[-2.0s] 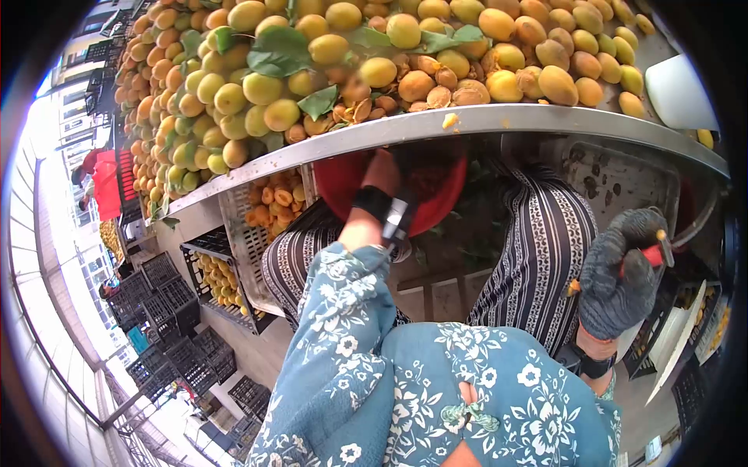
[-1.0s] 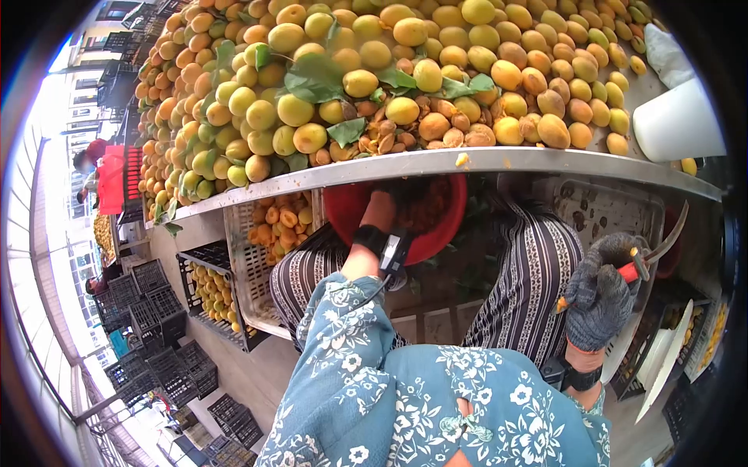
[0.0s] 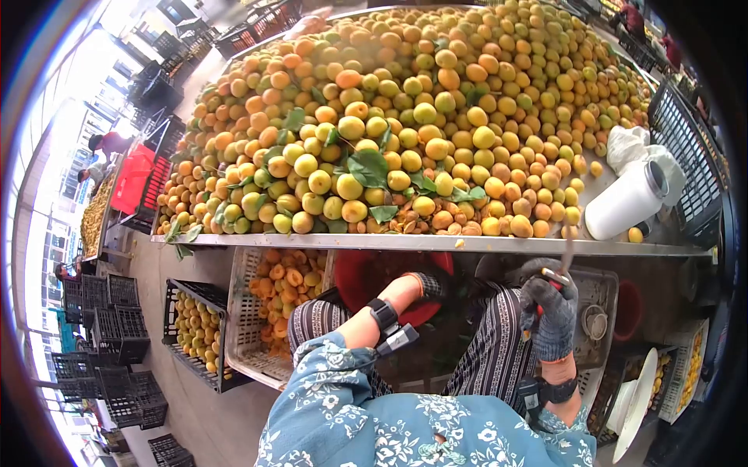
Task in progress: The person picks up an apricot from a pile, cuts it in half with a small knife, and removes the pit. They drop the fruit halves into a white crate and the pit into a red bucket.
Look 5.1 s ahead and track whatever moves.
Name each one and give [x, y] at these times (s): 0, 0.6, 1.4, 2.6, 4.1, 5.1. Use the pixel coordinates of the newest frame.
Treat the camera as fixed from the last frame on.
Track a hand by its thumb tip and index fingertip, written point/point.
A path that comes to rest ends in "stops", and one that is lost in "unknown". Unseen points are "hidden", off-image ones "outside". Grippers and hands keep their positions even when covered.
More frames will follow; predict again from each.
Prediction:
curved knife with red handle: [555, 280] [487, 141] [450, 51] [452, 71] [434, 74] [487, 106]
left hand: [436, 314]/[437, 301] [312, 171]/[323, 160] [324, 174]/[343, 161] [329, 161]/[343, 157] unknown
right hand: [537, 281]/[534, 267] [466, 152]/[468, 148] [437, 60]/[449, 48] [443, 82]/[451, 77] [426, 86]/[436, 79] [474, 122]/[482, 113]

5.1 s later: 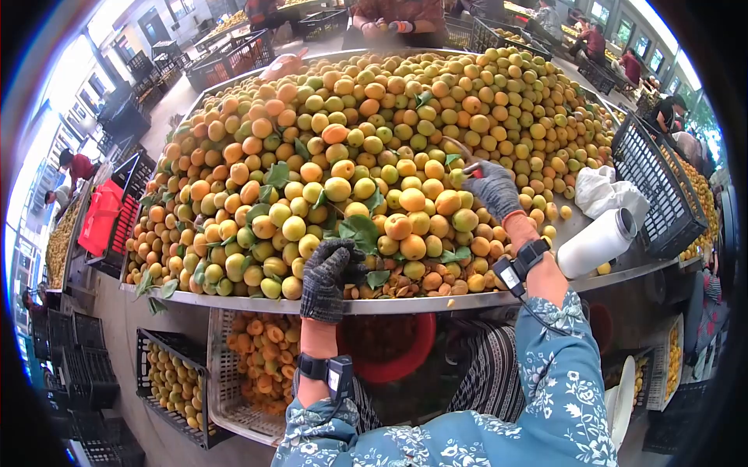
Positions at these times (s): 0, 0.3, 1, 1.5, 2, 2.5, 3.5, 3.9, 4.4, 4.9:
curved knife with red handle: [473, 168] [413, 191] [385, 248] [380, 264] [375, 269] [376, 271] [375, 258] [375, 259] [379, 253] [371, 266]
yellow-orange apricot: hidden hidden [354, 254] [337, 253] [336, 256] [350, 262] [359, 249] [364, 250] [361, 248] [355, 254]
left hand: [341, 251]/[347, 244] [341, 255]/[349, 246] [351, 261]/[356, 242] [341, 264]/[337, 232] [334, 259]/[346, 239] [349, 260]/[356, 242] [341, 245]/[372, 237] [353, 245]/[357, 232] [353, 241]/[362, 229] [333, 242]/[351, 238]
right hand: [461, 185]/[468, 174] [407, 201]/[416, 186] [369, 262]/[365, 238] [382, 268]/[380, 268] [372, 275]/[376, 270] [374, 276]/[370, 264] [372, 269]/[370, 260] [376, 269]/[377, 261] [383, 264]/[378, 254] [373, 278]/[370, 254]

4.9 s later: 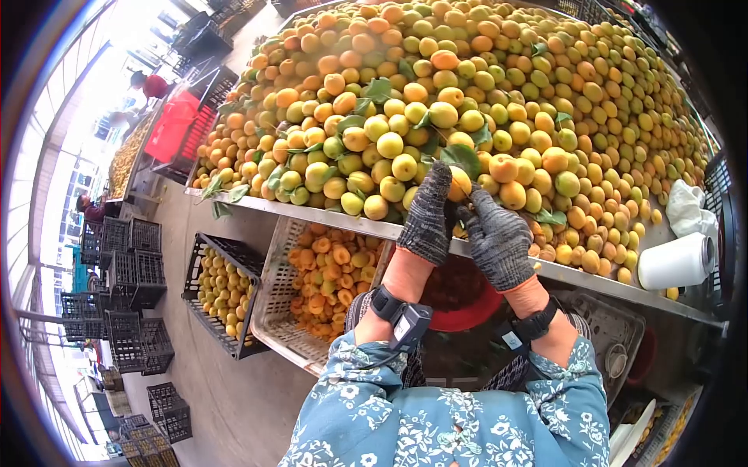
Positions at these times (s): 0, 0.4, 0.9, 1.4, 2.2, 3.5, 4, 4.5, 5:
curved knife with red handle: [470, 201] [470, 202] [467, 199] [470, 196] [457, 199] [548, 178] [529, 184] [606, 168] [594, 179]
yellow-orange apricot: [456, 183] [456, 185] [454, 181] [451, 179] [443, 185] [494, 199] [479, 209] [517, 225] [525, 232]
left hand: [436, 165]/[455, 166] [440, 164]/[451, 168] [440, 167]/[456, 172] [448, 171]/[455, 172] [434, 170]/[437, 167] [460, 191]/[481, 171] [476, 200]/[480, 194] [523, 254]/[525, 203] [534, 258]/[533, 214]
right hand: [469, 215]/[471, 188] [464, 213]/[467, 195] [465, 212]/[473, 194] [468, 209]/[473, 190] [455, 217]/[460, 193] [530, 198]/[516, 174] [510, 204]/[504, 177] [590, 162]/[572, 153] [566, 173]/[557, 164]

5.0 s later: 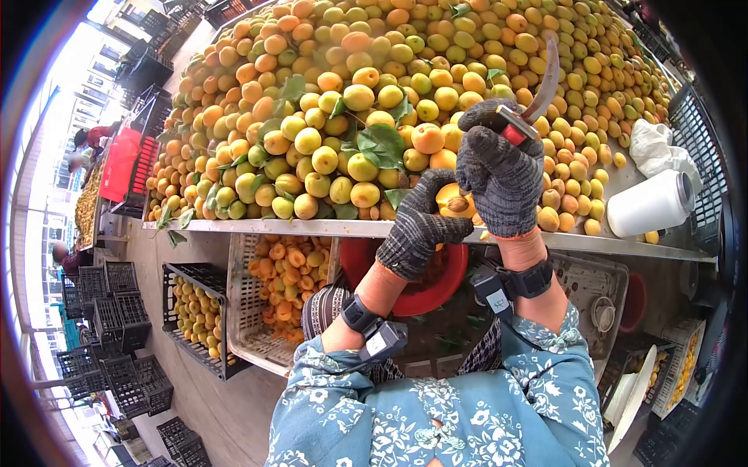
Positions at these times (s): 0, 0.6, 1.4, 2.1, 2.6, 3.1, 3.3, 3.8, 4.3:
curved knife with red handle: [517, 126] [505, 123] [420, 160] [408, 215] [529, 112] [468, 127] [425, 153] [405, 173] [401, 176]
yellow-orange apricot: [456, 202] [448, 198] [402, 176] [255, 309] hidden hidden hidden hidden hidden
orange blushed apricot: hidden hidden hidden hidden hidden [402, 137] [376, 147] [354, 144] [357, 147]
left hand: [471, 228]/[463, 181] [463, 215]/[452, 179] [428, 190]/[406, 160] [252, 324]/[248, 303] [386, 160]/[376, 138] [429, 160]/[398, 124] [399, 168]/[375, 125] [371, 161]/[361, 122] [380, 171]/[361, 123]
right hand: [476, 126]/[468, 119] [484, 114]/[473, 126] [403, 179]/[409, 163] [407, 239]/[408, 230] [499, 114]/[491, 116] [452, 135]/[454, 133] [426, 160]/[424, 160] [406, 186]/[401, 175] [403, 180]/[397, 176]

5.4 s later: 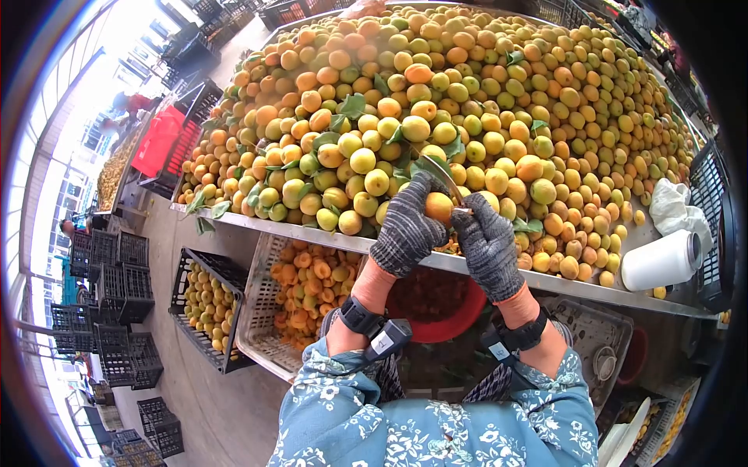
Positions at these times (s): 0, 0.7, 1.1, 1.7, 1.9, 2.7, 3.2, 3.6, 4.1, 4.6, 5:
curved knife with red handle: [463, 211] [491, 196] [472, 206] [477, 201] [487, 196] [468, 200] [500, 199] [464, 214] [461, 218] [457, 223] [470, 204]
orange blushed apricot: [439, 207] [441, 197] [446, 203] [441, 201] [438, 200] [442, 205] [442, 197] [417, 183] [403, 182] [397, 192] [403, 184]
left hand: [447, 229]/[445, 192] [459, 230]/[452, 175] [448, 236]/[458, 182] [456, 229]/[448, 181] [459, 231]/[446, 177] [458, 222]/[447, 187] [465, 217]/[447, 178] [435, 201]/[428, 162] [416, 208]/[411, 160] [409, 213]/[411, 176] [421, 209]/[415, 165]
right hand: [453, 214]/[458, 207] [502, 189]/[481, 206] [471, 206]/[466, 207] [488, 197]/[466, 215] [501, 189]/[478, 207] [465, 202]/[472, 207] [512, 184]/[488, 207] [466, 213]/[460, 218] [460, 220]/[462, 218] [459, 232]/[453, 225] [475, 204]/[467, 213]

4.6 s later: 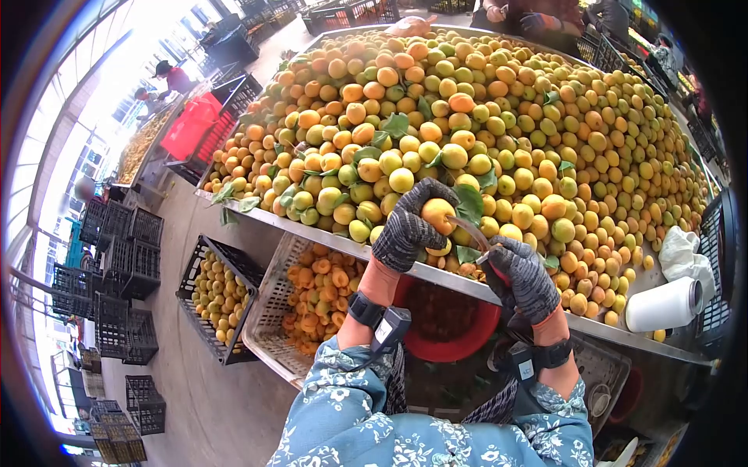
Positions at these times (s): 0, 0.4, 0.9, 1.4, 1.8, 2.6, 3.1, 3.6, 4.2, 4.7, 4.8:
curved knife with red handle: [489, 251] [502, 235] [489, 242] [494, 225] [491, 224] [483, 233] [484, 233] [487, 224] [479, 235] [490, 229] [489, 229]
orange blushed apricot: [438, 216] [444, 209] [455, 204] [477, 213] [477, 215] [469, 210] [471, 213] [471, 206] [453, 199] [474, 209] [472, 209]
left hand: [446, 237]/[453, 202] [458, 234]/[457, 193] [467, 219]/[465, 188] [484, 221]/[483, 201] [475, 210]/[482, 197] [469, 201]/[469, 194] [473, 206]/[472, 194] [469, 199]/[471, 192] [452, 192]/[454, 184] [483, 209]/[476, 188] [480, 212]/[473, 189]
right hand: [489, 260]/[485, 252] [507, 236]/[498, 243] [489, 244]/[485, 245] [487, 241]/[488, 224] [484, 243]/[485, 226] [480, 242]/[480, 236] [479, 242]/[478, 234] [484, 239]/[483, 230] [477, 245]/[475, 244] [489, 242]/[487, 233] [486, 241]/[485, 234]

